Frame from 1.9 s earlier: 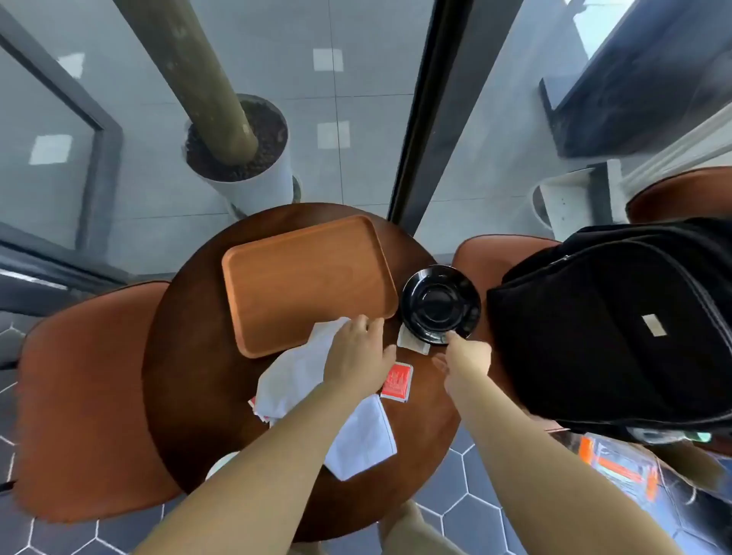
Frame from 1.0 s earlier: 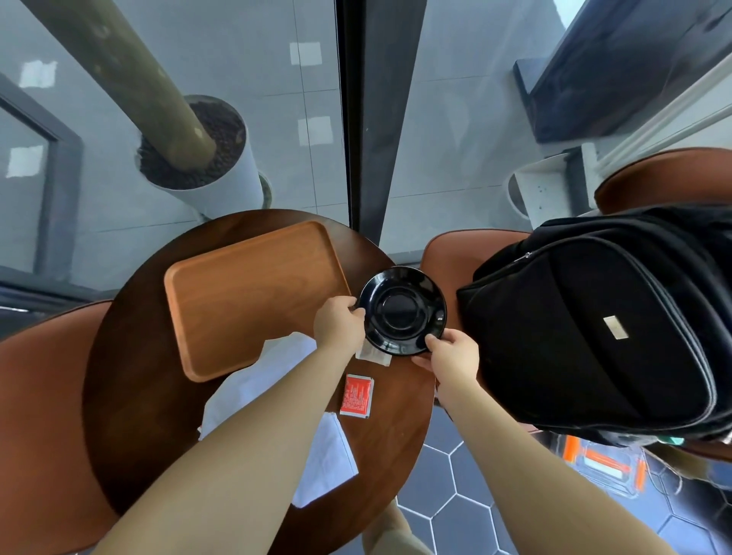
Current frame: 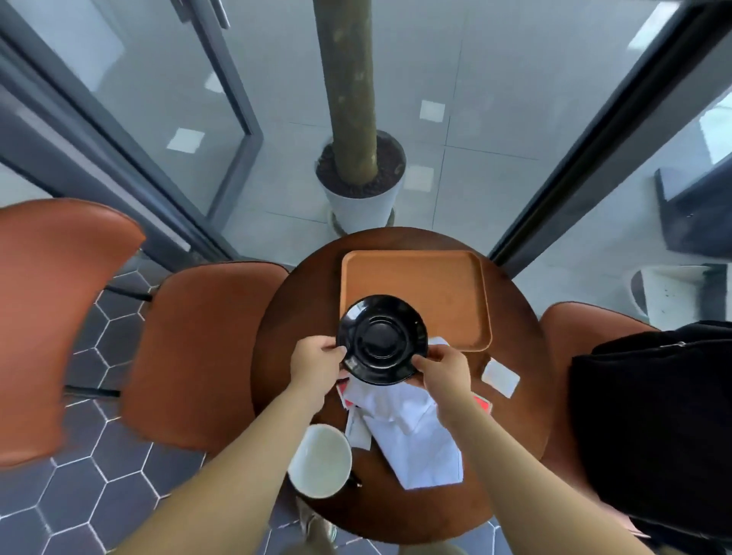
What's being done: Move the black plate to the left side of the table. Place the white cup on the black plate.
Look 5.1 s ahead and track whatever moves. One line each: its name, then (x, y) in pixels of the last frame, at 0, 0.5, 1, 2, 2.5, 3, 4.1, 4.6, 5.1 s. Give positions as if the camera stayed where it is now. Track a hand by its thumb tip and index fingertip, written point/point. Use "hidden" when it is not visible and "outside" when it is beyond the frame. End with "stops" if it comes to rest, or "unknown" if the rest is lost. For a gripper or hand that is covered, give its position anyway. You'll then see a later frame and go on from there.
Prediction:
black saucer plate: (382, 339) (309, 350) (297, 345) (297, 329) stops
white cup with black exterior: (320, 461) (320, 461) (320, 461) (320, 461) (320, 461) (320, 461) (320, 461) (326, 460) (333, 418)
left hand: (341, 352)/(348, 348) (273, 368)/(275, 365) (261, 361)/(265, 358) (295, 406)/(288, 388) (299, 410)/(287, 385) (300, 410)/(287, 377) (297, 407)/(284, 378) stops
right hand: (415, 364)/(412, 357) (341, 364)/(342, 353) (324, 358)/(325, 345) (282, 383)/(302, 316) (283, 368)/(303, 303) (283, 366)/(304, 302) (338, 485)/(344, 481) (352, 493)/(347, 484) (354, 453)/(342, 457)

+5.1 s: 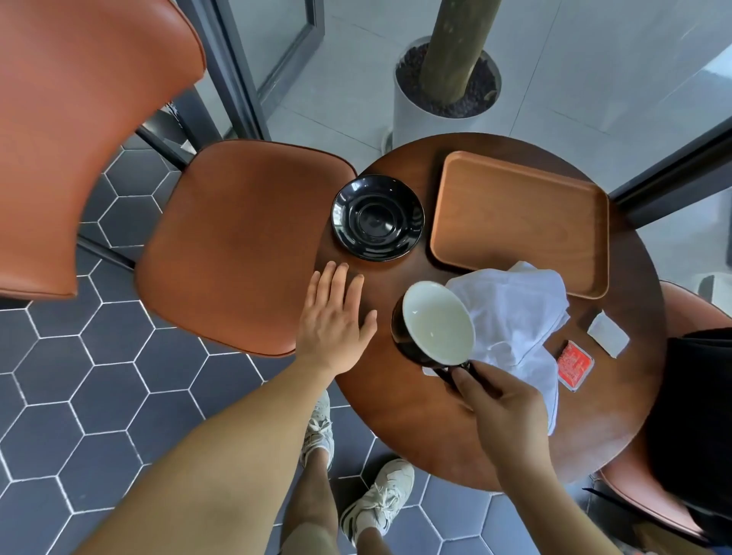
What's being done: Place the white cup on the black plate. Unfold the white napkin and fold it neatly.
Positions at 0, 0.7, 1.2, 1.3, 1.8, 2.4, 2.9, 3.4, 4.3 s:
white cup with black exterior: (435, 326) (392, 208) (382, 206) stops
left hand: (369, 309)/(353, 278) (368, 310)/(353, 279) (367, 309)/(354, 278) (367, 309)/(354, 280) (367, 310)/(354, 280) (366, 309)/(354, 277) (369, 303)/(356, 279) (399, 245)/(380, 248) (369, 246)/(360, 242)
right hand: (455, 371)/(447, 371) (411, 239)/(412, 256) (395, 236)/(400, 255) (391, 240)/(398, 256) (421, 278)/(431, 256) (414, 324)/(435, 285) stops

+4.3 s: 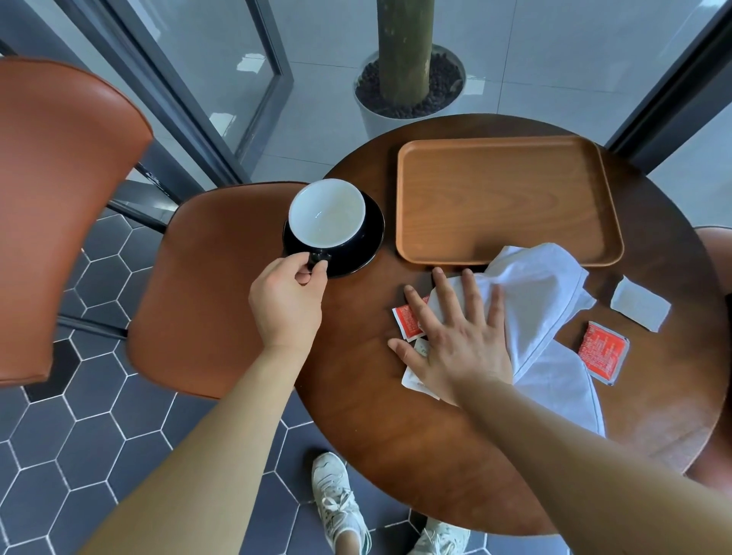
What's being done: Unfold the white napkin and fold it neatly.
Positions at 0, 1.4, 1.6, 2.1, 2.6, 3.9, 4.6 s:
white cloth napkin: (530, 332) (530, 332) (530, 332) (530, 332) (524, 344) (623, 345) hidden
left hand: (318, 261)/(310, 258) (314, 283)/(296, 269) (354, 335)/(334, 308) (384, 338)/(369, 302) (468, 297)/(448, 279) (552, 197)/(584, 183) unknown
right hand: (393, 334)/(412, 286) (393, 334)/(412, 287) (393, 334)/(411, 287) (519, 300)/(517, 278) (565, 294)/(580, 290) (646, 172)/(624, 149) unknown

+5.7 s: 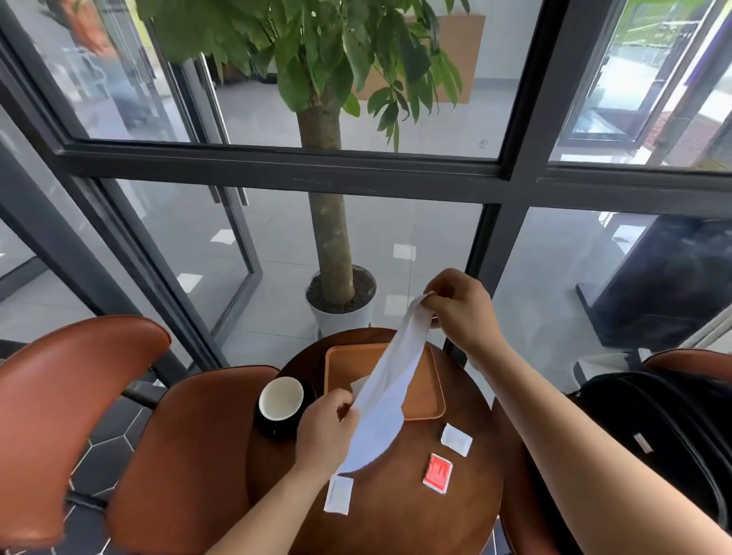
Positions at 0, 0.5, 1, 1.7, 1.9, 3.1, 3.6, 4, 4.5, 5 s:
white cloth napkin: (383, 395) (406, 358) (410, 372) (394, 410) (396, 409) (397, 425) (396, 446) (389, 446) (388, 439) (382, 430)
left hand: (353, 407)/(354, 415) (304, 351)/(307, 344) (323, 307)/(333, 302) (343, 343)/(349, 340) (340, 370)/(348, 355) (328, 480)/(326, 481) (305, 505)/(304, 500) (381, 506)/(369, 483) (382, 521)/(367, 479) (380, 512)/(366, 479)
right hand: (429, 303)/(423, 298) (474, 282)/(473, 284) (472, 267)/(471, 269) (447, 334)/(444, 330) (441, 354)/(442, 346) (482, 438)/(481, 420) (490, 499)/(482, 494) (397, 421)/(393, 411) (343, 382)/(339, 375) (314, 357)/(315, 348)

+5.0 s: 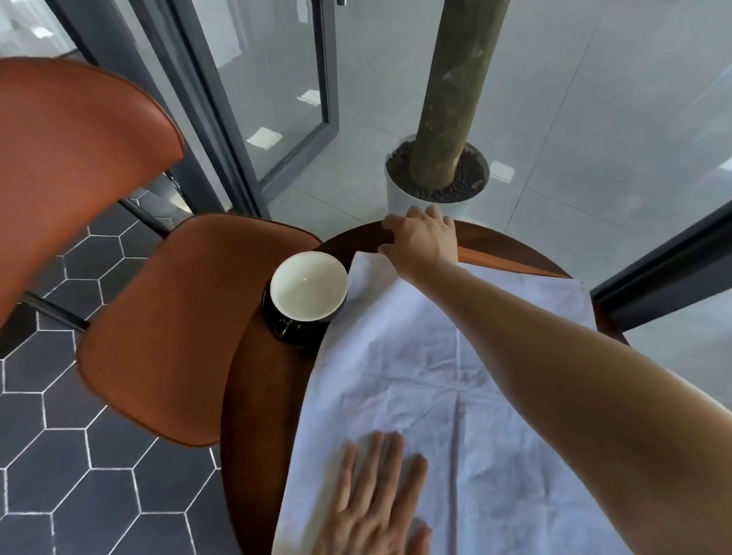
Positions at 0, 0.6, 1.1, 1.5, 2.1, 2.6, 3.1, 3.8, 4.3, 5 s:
white cloth napkin: (455, 395) (459, 416) (459, 416) (459, 416) (463, 419) (468, 418) (473, 431) (479, 516) (463, 521) (449, 452)
left hand: (414, 519)/(405, 456) (425, 524)/(416, 456) outside outside (280, 554)/(294, 553) (283, 546)/(311, 522) (290, 529)/(301, 522) outside (270, 515)/(278, 512) (311, 362)/(313, 357)
right hand: (381, 238)/(386, 225) (535, 458)/(529, 436) outside outside outside outside outside outside outside (624, 400)/(613, 396)

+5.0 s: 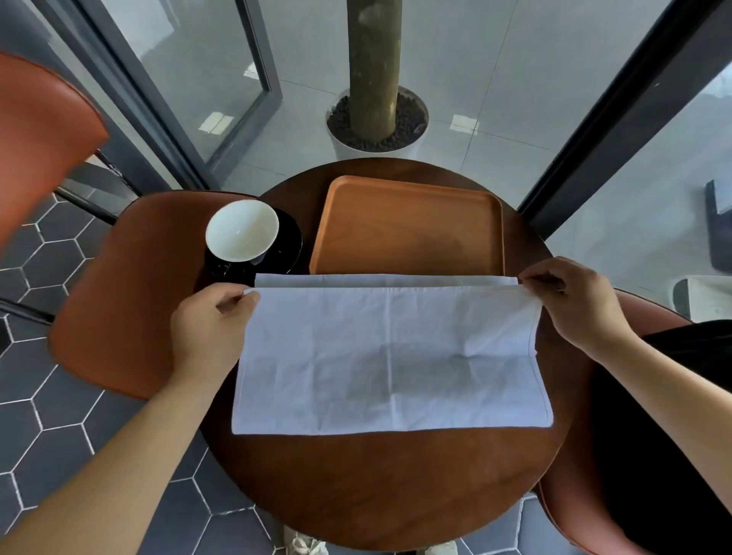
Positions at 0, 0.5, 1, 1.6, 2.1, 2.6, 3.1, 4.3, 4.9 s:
white cloth napkin: (390, 355) (392, 349) (393, 347) (392, 347) (392, 347) (393, 347) (393, 349) (431, 334) (451, 344)
left hand: (251, 295)/(253, 291) (260, 277)/(260, 277) (263, 294)/(252, 281) (295, 401)/(267, 359) (263, 395)/(228, 385) (255, 406)/(238, 390) (253, 403)/(234, 388) (493, 427)/(505, 400) (559, 418)/(574, 403)
right hand: (530, 283)/(520, 281) (518, 271)/(509, 269) (513, 273)/(514, 266) (388, 451)/(405, 376) (480, 450)/(501, 386) (455, 439)/(460, 392) (423, 415)/(426, 384) (446, 283)/(453, 301) (504, 292)/(505, 299)

